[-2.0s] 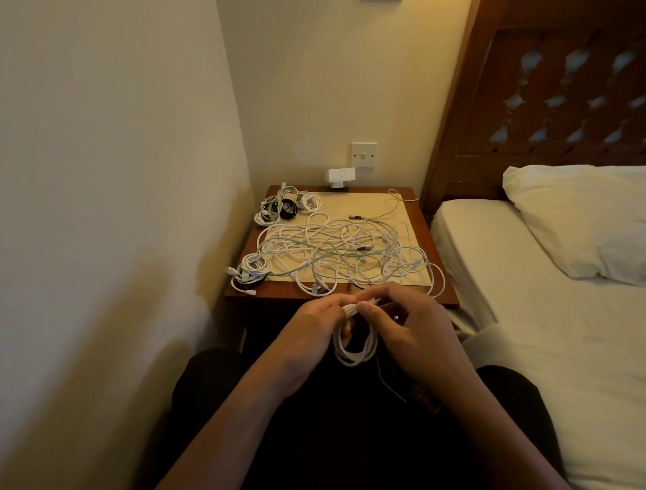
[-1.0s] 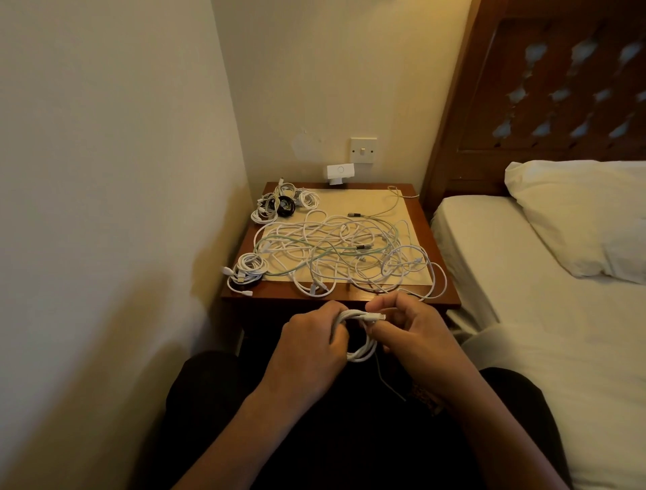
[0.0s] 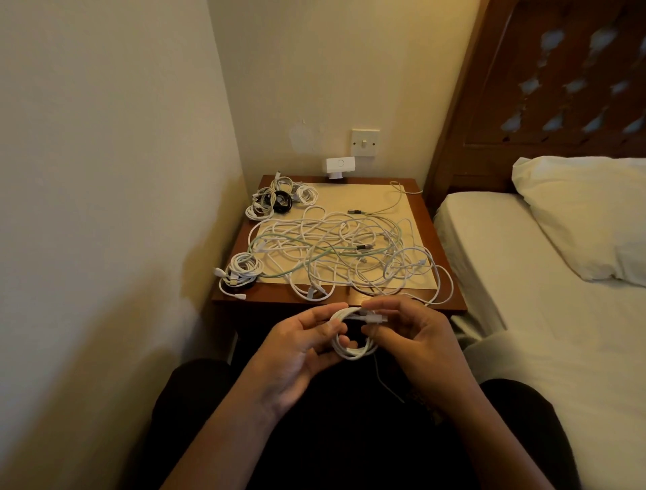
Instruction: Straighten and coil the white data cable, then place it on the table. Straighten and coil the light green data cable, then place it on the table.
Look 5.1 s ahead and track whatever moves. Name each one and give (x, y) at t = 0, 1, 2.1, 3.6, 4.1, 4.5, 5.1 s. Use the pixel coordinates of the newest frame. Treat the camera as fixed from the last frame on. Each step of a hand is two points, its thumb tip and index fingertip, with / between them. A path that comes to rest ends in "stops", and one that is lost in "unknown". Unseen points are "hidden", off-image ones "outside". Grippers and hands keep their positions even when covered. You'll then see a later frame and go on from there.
white data cable: (354, 332) (331, 193) stops
light green data cable: (387, 234) hidden (395, 217) (394, 197) (408, 188) (410, 194) (411, 199)
left hand: (341, 327)/(351, 310) (308, 188)/(310, 181) (309, 191)/(317, 188) (297, 126)/(329, 149) (298, 226)/(312, 239) (343, 283)/(338, 274) (402, 250)/(395, 239)
right hand: (369, 327)/(363, 305) (341, 188)/(341, 183) (387, 200)/(412, 195) (423, 224)/(423, 233) (436, 113)/(434, 114) (431, 131)/(421, 129) (424, 203)/(431, 202)

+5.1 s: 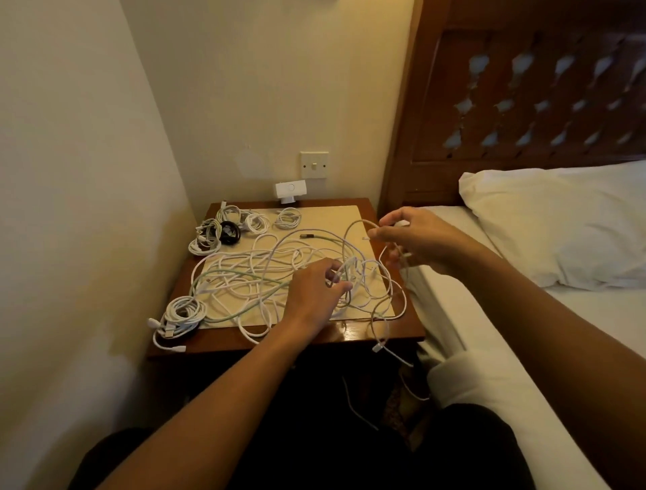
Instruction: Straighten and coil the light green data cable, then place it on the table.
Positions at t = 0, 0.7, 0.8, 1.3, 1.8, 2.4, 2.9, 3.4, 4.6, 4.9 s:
light green data cable: (358, 227) (354, 226) (358, 228) (356, 236) (419, 247) (416, 155) (332, 298) (354, 317) (274, 317) (236, 335)
left hand: (353, 282)/(345, 271) (313, 278)/(316, 272) (302, 274)/(306, 270) (328, 286)/(327, 270) (322, 286)/(317, 264) (307, 195)/(312, 229) (286, 259)/(285, 273) (283, 347)/(287, 376) (231, 324)/(277, 322) (211, 288)/(239, 262)
right hand: (369, 233)/(377, 230) (376, 199)/(366, 211) (389, 202)/(382, 210) (386, 234)/(367, 243) (424, 182)/(414, 179) (395, 156)/(385, 155) (332, 308)/(315, 286) (336, 297)/(326, 302) (288, 310)/(276, 327) (248, 409)/(236, 412)

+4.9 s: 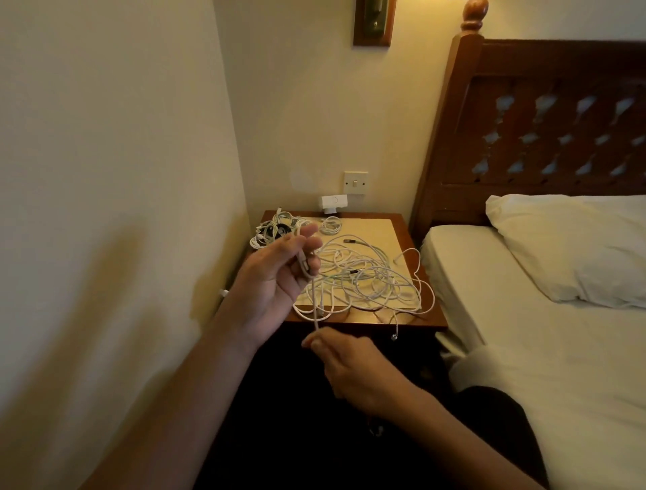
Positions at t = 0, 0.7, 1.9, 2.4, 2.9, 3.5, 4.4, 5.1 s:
light green data cable: (312, 283) (309, 318) (307, 353) (314, 325) (339, 364) (321, 366) (335, 364) (342, 372)
left hand: (305, 244)/(320, 232) (294, 312)/(322, 324) (293, 336)/(311, 351) (315, 305)/(322, 297) (345, 367)/(347, 383) (313, 343)/(324, 360) (322, 342)/(342, 358) (329, 354)/(350, 354)
right hand: (315, 338)/(304, 344) (340, 315)/(329, 318) (358, 342)/(355, 354) (313, 383)/(307, 381) (357, 347)/(352, 346) (390, 334)/(371, 345) (370, 363)/(365, 354) (340, 383)/(336, 365)

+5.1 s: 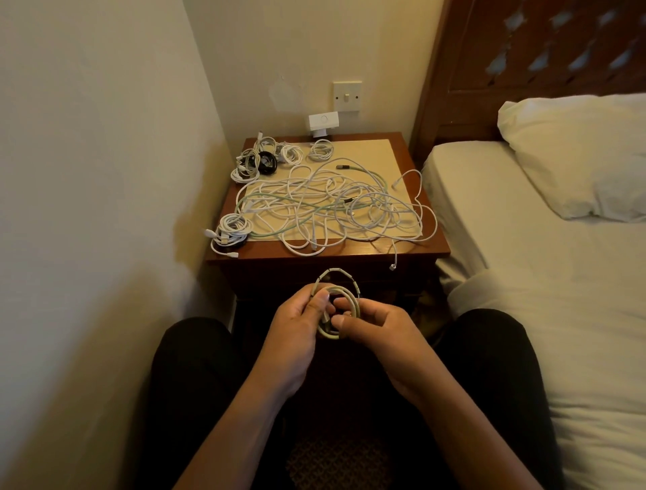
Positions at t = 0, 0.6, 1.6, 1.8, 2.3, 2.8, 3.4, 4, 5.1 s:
light green data cable: (337, 307) (301, 301) (343, 305) (349, 306) (343, 306) (339, 311) (348, 300) (341, 322) (357, 317)
left hand: (322, 290)/(345, 289) (283, 280)/(299, 284) (324, 298)/(329, 289) (336, 299)/(335, 289) (327, 295)/(331, 289) (326, 291)/(333, 284) (335, 302)/(343, 295) (320, 283)/(332, 293) (339, 304)/(346, 305)
right hand: (335, 319)/(330, 301) (368, 321)/(352, 308) (363, 303)/(357, 294) (369, 300)/(367, 288) (370, 304)/(348, 302) (354, 309)/(337, 320) (358, 315)/(358, 294) (352, 317)/(348, 288) (368, 304)/(363, 286)

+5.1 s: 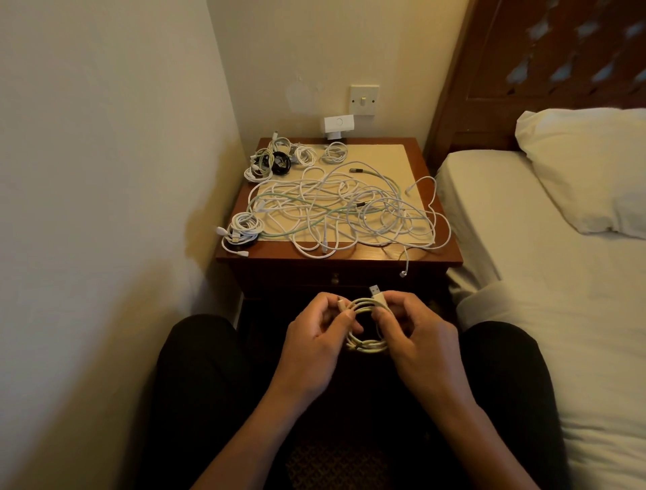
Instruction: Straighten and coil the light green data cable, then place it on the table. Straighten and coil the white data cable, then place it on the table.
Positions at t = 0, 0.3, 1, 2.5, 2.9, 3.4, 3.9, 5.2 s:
light green data cable: (366, 323) (357, 313) (358, 305) (363, 156) stops
white data cable: (421, 215) (421, 215) (421, 215) (421, 215) (421, 215) (421, 215) (400, 204) (458, 124)
grayish white data cable: hidden hidden hidden (374, 200) (346, 111) (358, 3) (342, 41) (394, 97)
left hand: (350, 310)/(358, 311) (339, 294)/(346, 286) (341, 290)/(350, 278) (301, 168)/(307, 162) (307, 161)/(299, 147) (313, 91)/(326, 103) (302, 92)/(313, 91) (336, 121)/(342, 124)
right hand: (380, 311)/(375, 293) (372, 313)/(373, 292) (375, 297)/(372, 273) (360, 141)/(371, 156) (359, 106)/(354, 114) (404, 33)/(396, 34) (397, 206)/(402, 209) (462, 50)/(455, 62)

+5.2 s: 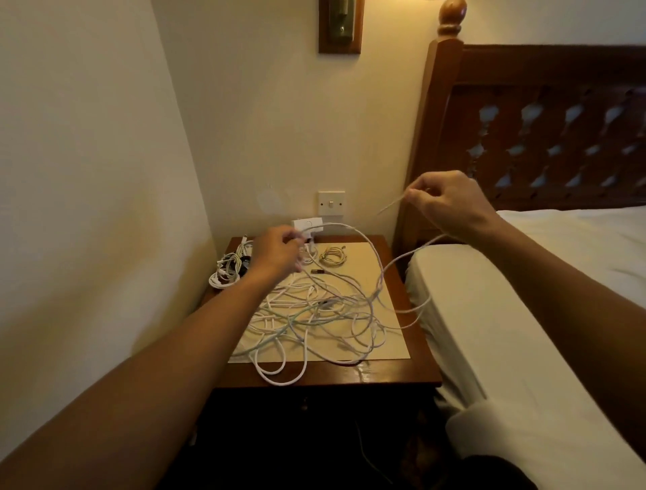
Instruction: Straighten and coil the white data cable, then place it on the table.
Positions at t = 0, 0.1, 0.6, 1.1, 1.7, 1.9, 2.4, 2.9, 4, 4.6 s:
white data cable: (414, 248) (417, 241) (423, 241) (390, 267) (394, 300) (404, 264) (456, 295) (426, 317) (426, 264) (418, 353)
grayish white data cable: (348, 228) (331, 220) (354, 299) (354, 299) (354, 299) (346, 297) (319, 257) (326, 280) (345, 287) (337, 281)
left hand: (298, 239)/(304, 241) (270, 234)/(277, 237) (322, 262)/(319, 237) (358, 345)/(349, 311) (367, 348)/(353, 292) (335, 312)/(333, 283) (277, 260)/(285, 263) (306, 273)/(315, 271) (336, 285)/(329, 258) (314, 256)/(323, 258)
right hand: (408, 187)/(403, 195) (431, 195)/(428, 202) (416, 201)/(405, 211) (373, 234)/(370, 224) (389, 305)/(389, 319) (418, 248)/(404, 261) (480, 277)/(472, 289) (352, 315)/(353, 294) (437, 260)/(425, 262) (443, 350)/(418, 354)

